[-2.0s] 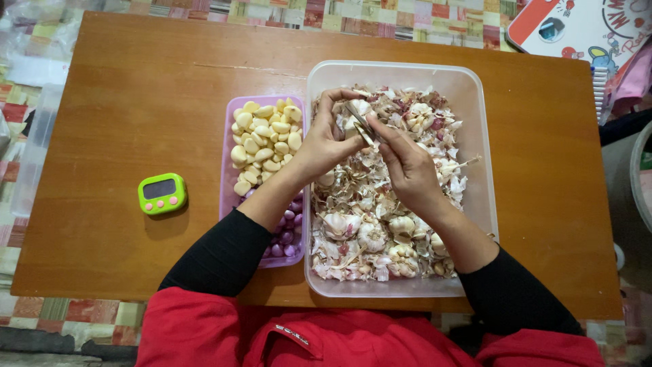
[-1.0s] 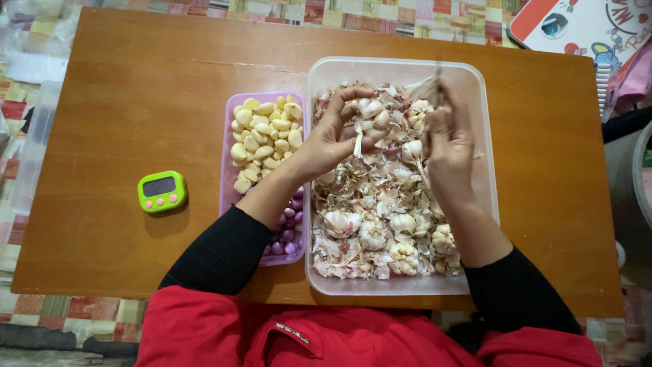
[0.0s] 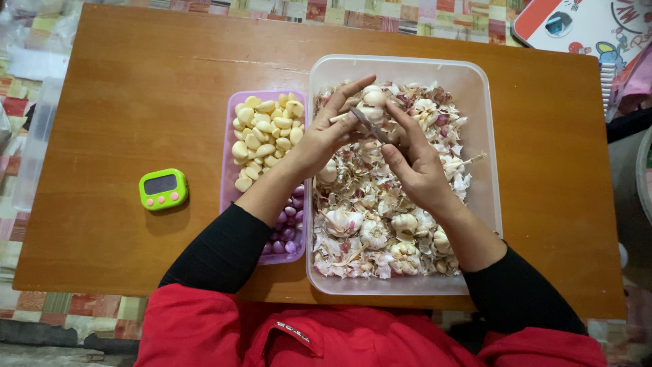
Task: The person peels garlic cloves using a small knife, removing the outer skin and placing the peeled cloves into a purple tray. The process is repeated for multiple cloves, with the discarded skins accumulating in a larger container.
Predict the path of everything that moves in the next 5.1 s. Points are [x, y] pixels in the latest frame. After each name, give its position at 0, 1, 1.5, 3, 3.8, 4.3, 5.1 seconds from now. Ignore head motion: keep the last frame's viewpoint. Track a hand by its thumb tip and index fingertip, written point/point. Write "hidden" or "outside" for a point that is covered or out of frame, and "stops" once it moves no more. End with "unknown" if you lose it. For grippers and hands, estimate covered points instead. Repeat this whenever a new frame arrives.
small knife: [374, 128] [393, 112] [375, 124] [414, 114] [428, 98] [377, 129] [386, 115]
garlic bulb: [371, 105] [370, 106] [370, 107] [377, 145] [365, 115] stops
left hand: [358, 112]/[367, 77] [371, 127]/[368, 83] [371, 130]/[367, 80] [386, 157]/[380, 132] [369, 125]/[374, 97] [371, 133]/[375, 98] [377, 134]/[373, 99]
right hand: [384, 149]/[391, 105] [402, 131]/[395, 107] [389, 146]/[391, 102] [397, 131]/[388, 124] [435, 113]/[394, 109] [383, 140]/[384, 104] [395, 129]/[384, 108]

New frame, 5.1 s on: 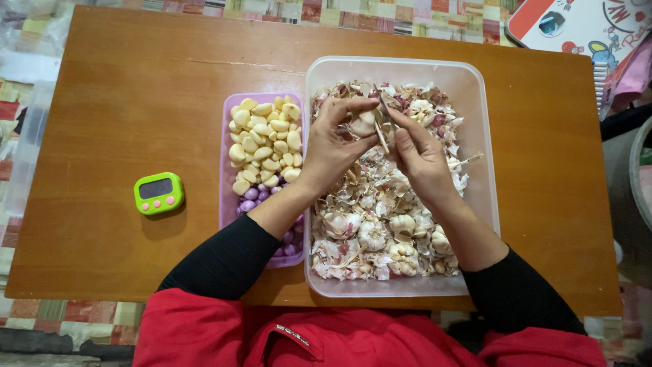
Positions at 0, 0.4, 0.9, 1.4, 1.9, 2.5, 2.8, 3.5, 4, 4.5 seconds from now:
small knife: [388, 118] [382, 140] [386, 106] [384, 127] [379, 127] [381, 121] [392, 106] [378, 115] [394, 113] [408, 95]
left hand: [379, 137]/[376, 103] [380, 139]/[375, 100] [379, 142]/[378, 104] [374, 135]/[375, 101] [367, 133]/[373, 87] [367, 130]/[372, 84] [368, 126]/[370, 84] [367, 123]/[374, 89] [372, 130]/[371, 94] [375, 136]/[376, 100]
right hand: [398, 132]/[386, 111] [391, 145]/[384, 111] [401, 131]/[393, 111] [393, 142]/[392, 109] [389, 142]/[387, 109] [396, 137]/[386, 112] [405, 132]/[395, 109] [390, 133]/[384, 106] [401, 130]/[395, 110] [416, 122]/[409, 102]

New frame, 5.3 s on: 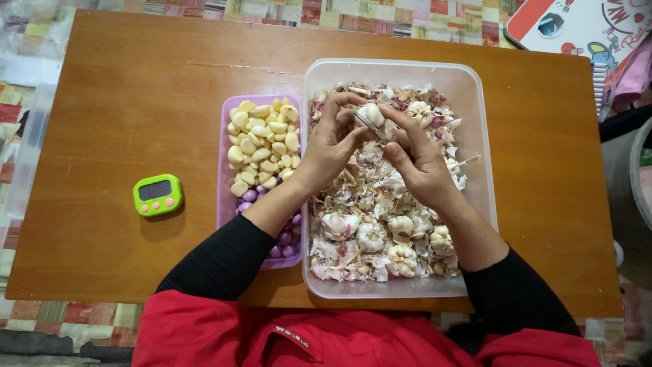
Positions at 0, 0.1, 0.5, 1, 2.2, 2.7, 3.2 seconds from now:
small knife: [373, 128] [374, 129] [377, 124] [371, 121] [412, 89] [375, 137] [372, 124]
left hand: [369, 127]/[364, 100] [366, 125]/[363, 103] [378, 143]/[370, 99] [375, 137]/[368, 99] [381, 144]/[374, 105] [375, 140]/[362, 103] [376, 136]/[354, 112]
right hand: [386, 147]/[383, 109] [385, 146]/[386, 108] [388, 142]/[391, 104] [388, 139]/[385, 109] [419, 111]/[411, 88] [387, 143]/[383, 112] [384, 145]/[378, 115]

